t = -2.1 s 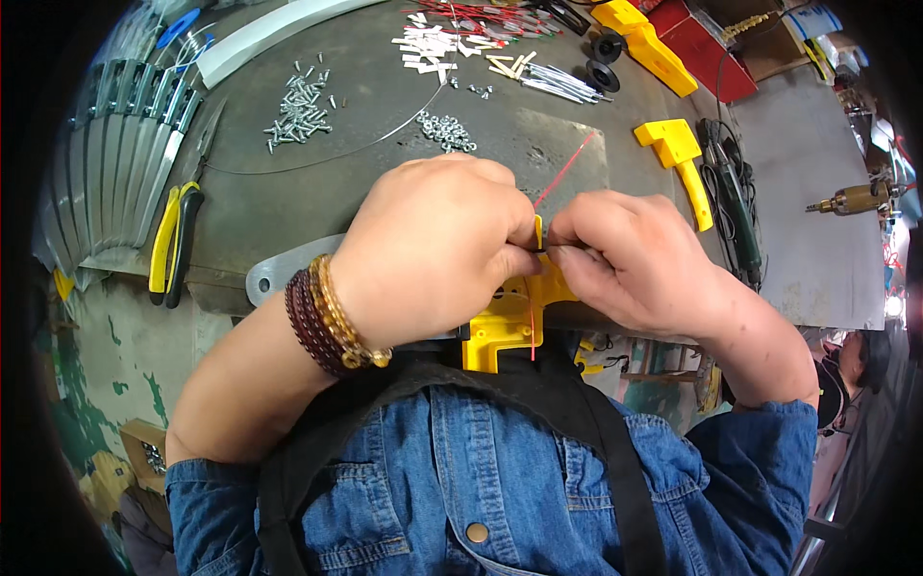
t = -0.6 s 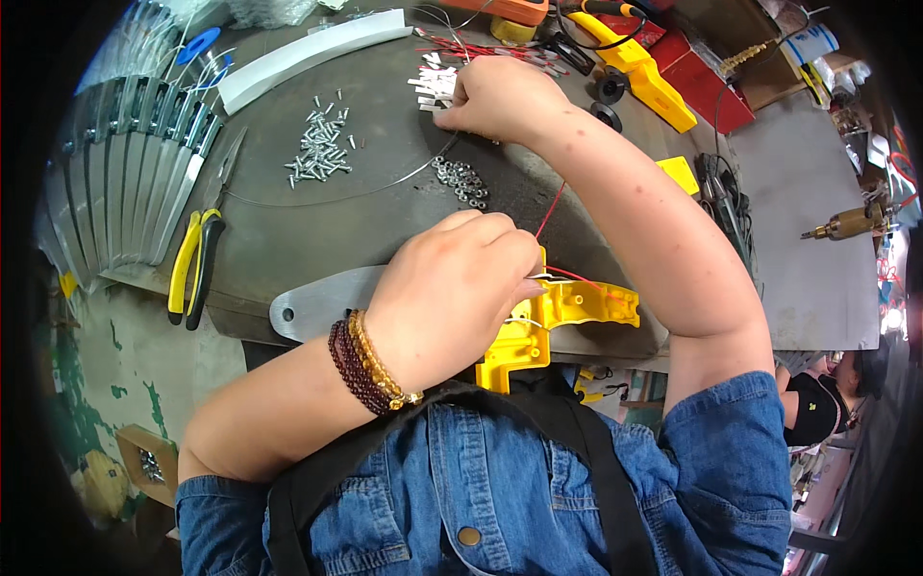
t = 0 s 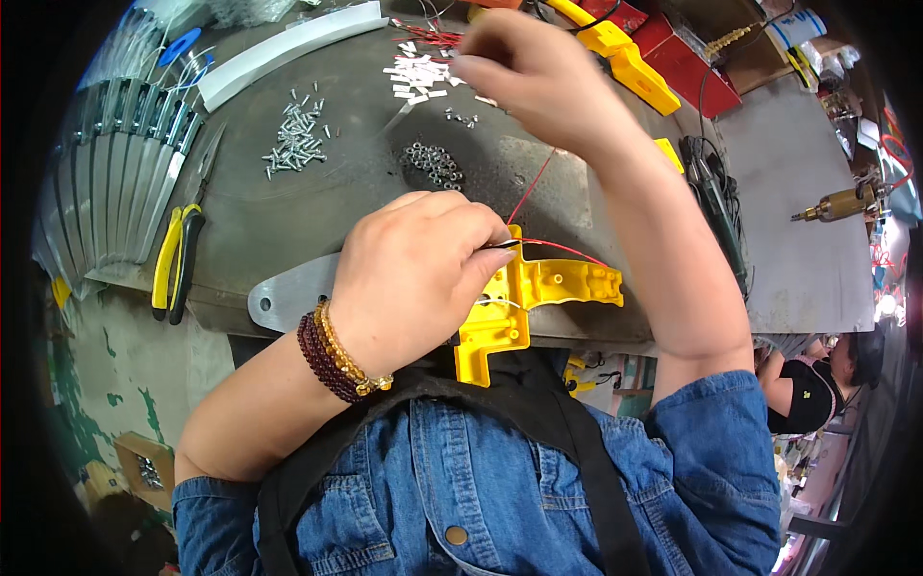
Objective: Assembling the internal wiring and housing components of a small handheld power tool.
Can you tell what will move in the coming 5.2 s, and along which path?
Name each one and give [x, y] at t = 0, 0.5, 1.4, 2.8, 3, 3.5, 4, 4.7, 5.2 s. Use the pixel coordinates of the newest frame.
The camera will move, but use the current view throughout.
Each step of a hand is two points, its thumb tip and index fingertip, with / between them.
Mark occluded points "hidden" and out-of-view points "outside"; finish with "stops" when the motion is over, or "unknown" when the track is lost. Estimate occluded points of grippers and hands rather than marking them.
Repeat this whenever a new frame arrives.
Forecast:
small white insulating sleeve: [453, 60] [576, 240] hidden hidden hidden hidden [488, 218] stops
left hand: [495, 258]/[487, 242] [487, 253]/[484, 237] [482, 255]/[484, 239] [491, 257]/[484, 246] [489, 251]/[479, 240] [454, 216]/[441, 206] [473, 322]/[493, 306] [482, 310]/[484, 298] [486, 309]/[496, 296]
right hand: [464, 77]/[469, 71] [574, 245]/[573, 228] [541, 253]/[536, 240] [523, 248]/[534, 240] [526, 243]/[539, 237] [539, 259]/[544, 239] [570, 297]/[572, 278] [534, 314]/[539, 299] [533, 311]/[536, 311]

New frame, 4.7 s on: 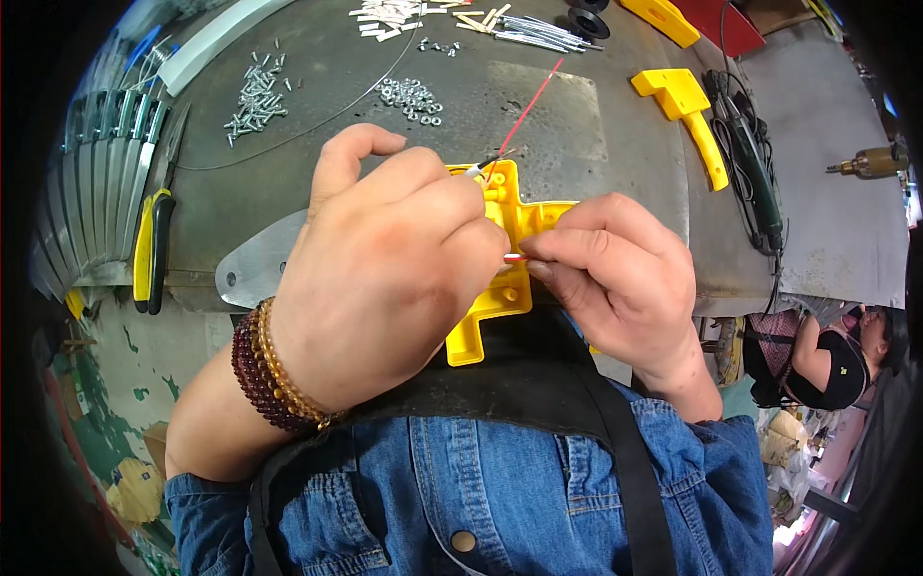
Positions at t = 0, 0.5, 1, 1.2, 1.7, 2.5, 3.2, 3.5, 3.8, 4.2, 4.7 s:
black power cord with plug: [727, 132] [727, 132] [727, 132] [727, 132] [727, 132] [853, 143] [729, 168] [755, 184] [768, 144] [730, 123] [729, 116]
dark green electric screwdriver: [756, 183] [756, 183] [756, 183] [756, 183] [756, 183] [756, 183] [735, 199] [757, 184] [774, 202] stops
left hand: [470, 265]/[471, 250] [472, 263]/[483, 246] [474, 254]/[473, 241] [464, 248]/[458, 234] [460, 264]/[459, 226] [589, 379]/[667, 198] [559, 309]/[551, 298] [545, 300]/[546, 293] [564, 314]/[560, 308] [566, 298]/[568, 305] [544, 309]/[561, 283]
right hand: [538, 267]/[541, 249] [536, 264]/[539, 264] [529, 250]/[542, 274] [601, 269]/[620, 310] [539, 229]/[572, 224] [848, 88]/[815, 87] [733, 225]/[755, 193] [750, 207]/[769, 178] [651, 238]/[669, 159] [759, 110]/[752, 93] [583, 361]/[564, 313]

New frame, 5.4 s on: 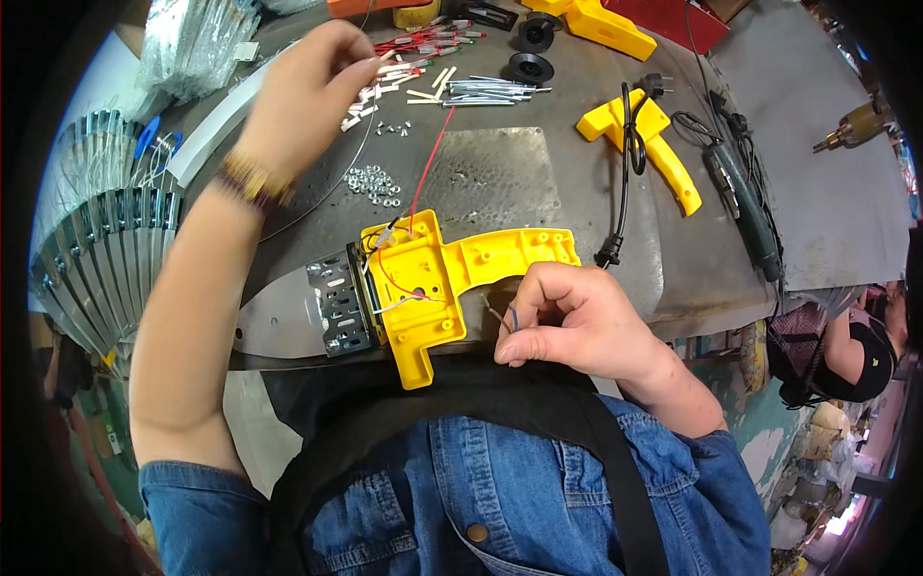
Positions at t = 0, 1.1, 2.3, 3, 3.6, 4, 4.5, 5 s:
black power cord with plug: [630, 151] [619, 153] [613, 156] [615, 151] [627, 161] [617, 157] [613, 154] [610, 154]
small cream insulating sleeve: hidden [453, 351] hidden [498, 378] hidden hidden hidden hidden
left hand: [379, 73]/[370, 68] [433, 358]/[429, 341] [479, 404]/[501, 386] [461, 396]/[463, 386] [371, 406]/[360, 391] [406, 294]/[409, 277] [407, 301]/[413, 283] [407, 292]/[414, 275]
right hand: [503, 355]/[519, 331] [486, 372]/[488, 351] [508, 427]/[463, 310] [503, 405]/[497, 365] [507, 358]/[506, 339] [460, 310]/[476, 303] [455, 285]/[456, 280] [456, 294]/[469, 290]

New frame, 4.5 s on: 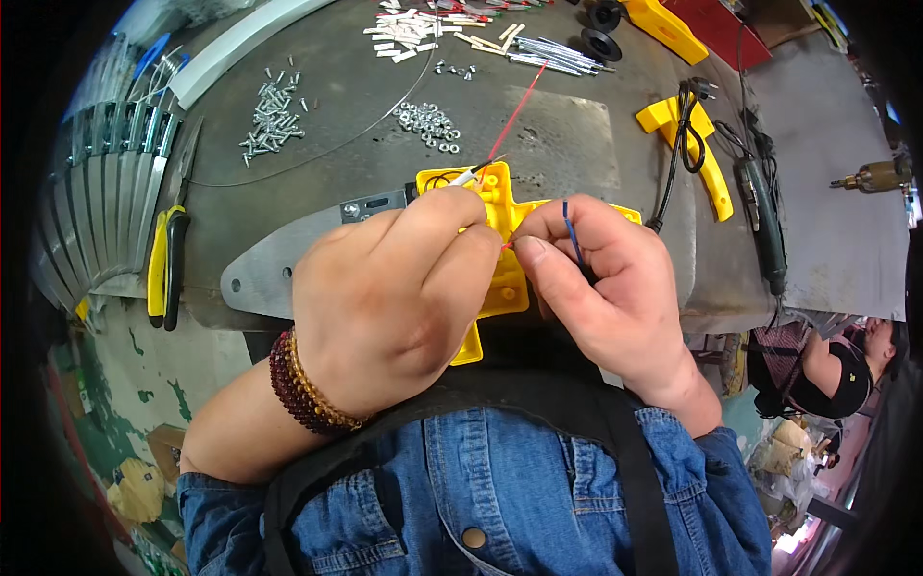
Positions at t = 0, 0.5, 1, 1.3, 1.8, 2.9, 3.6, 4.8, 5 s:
yellow tool housing with metal blade: [493, 259] [493, 259] [493, 259] [493, 259] [493, 259] [443, 273] [460, 305] stops
black power cord with plug: [682, 148] [679, 148] [683, 148] [679, 147] [677, 145] [704, 159] [696, 150] [685, 113] [682, 113]
small cream insulating sleeve: hidden hidden hidden hidden hidden [594, 294] [537, 242] stops
long red lead wire: [516, 112] [516, 112] [516, 112] [516, 112] [516, 112] [516, 112] [537, 128] [560, 169] [564, 169]
left hand: [461, 266]/[478, 245] [466, 255]/[488, 236] [478, 272]/[489, 256] [485, 280]/[496, 263] [488, 289]/[502, 270] [371, 354]/[393, 181] [526, 156]/[526, 144] [528, 187]/[525, 173] [532, 187]/[530, 175]
right hand: [526, 254]/[523, 248] [526, 264]/[537, 261] [544, 276]/[548, 262] [550, 287]/[553, 271] [552, 291]/[551, 267] [613, 300]/[604, 282] [538, 194]/[540, 182] [567, 138]/[588, 204] [569, 135]/[590, 213]

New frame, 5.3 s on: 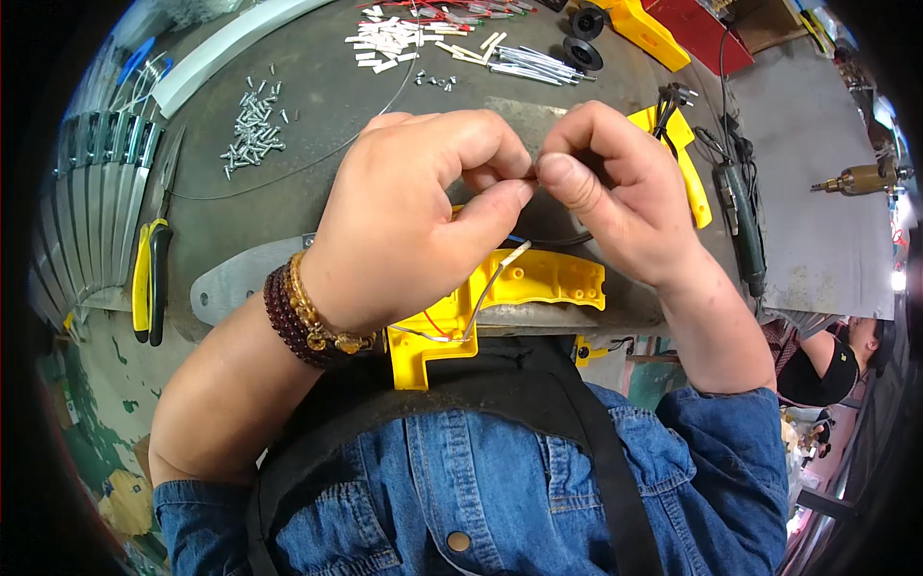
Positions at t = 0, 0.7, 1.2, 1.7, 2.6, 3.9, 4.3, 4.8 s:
black power cord with plug: [665, 127] [655, 150] [656, 115] [665, 103] [670, 98] [668, 110] [672, 127] [671, 135]
left hand: [510, 200]/[508, 188] [510, 194]/[512, 187] [513, 211]/[515, 199] [522, 201]/[521, 190] [513, 199]/[514, 190] [510, 199]/[515, 189] [533, 206]/[517, 215] [522, 202]/[507, 187]
right hand: [531, 171]/[540, 164] [663, 300]/[670, 258] [526, 193]/[554, 184] [389, 72]/[391, 56] [594, 176]/[588, 148] [571, 184]/[576, 164] [557, 198]/[570, 182] [556, 187]/[566, 171]

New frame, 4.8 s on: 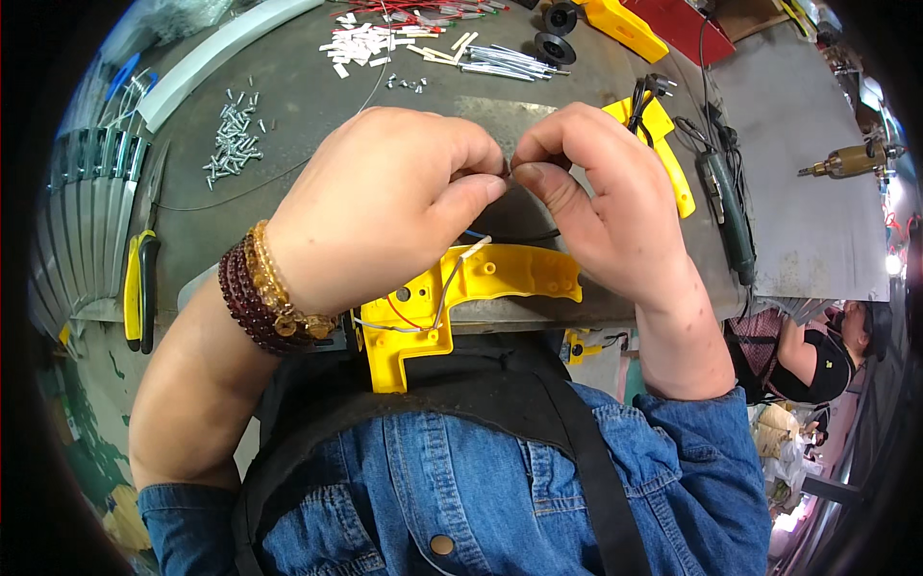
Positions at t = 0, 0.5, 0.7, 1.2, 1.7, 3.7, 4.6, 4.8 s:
black power cord with plug: [637, 118] [638, 106] [637, 117] [632, 111] [629, 111] [621, 126] [624, 118] [624, 113]
left hand: [489, 195]/[475, 181] [475, 179]/[459, 173] [478, 185]/[464, 174] [483, 181]/[474, 171] [488, 180]/[478, 171] [471, 202]/[482, 190] [477, 192]/[483, 181] [484, 203]/[488, 177]
right hand: [523, 178]/[532, 162] [538, 172]/[537, 150] [527, 180]/[528, 160] [566, 186]/[565, 156] [563, 187]/[560, 160] [546, 184]/[559, 215] [515, 167]/[533, 204] [518, 172]/[533, 180]

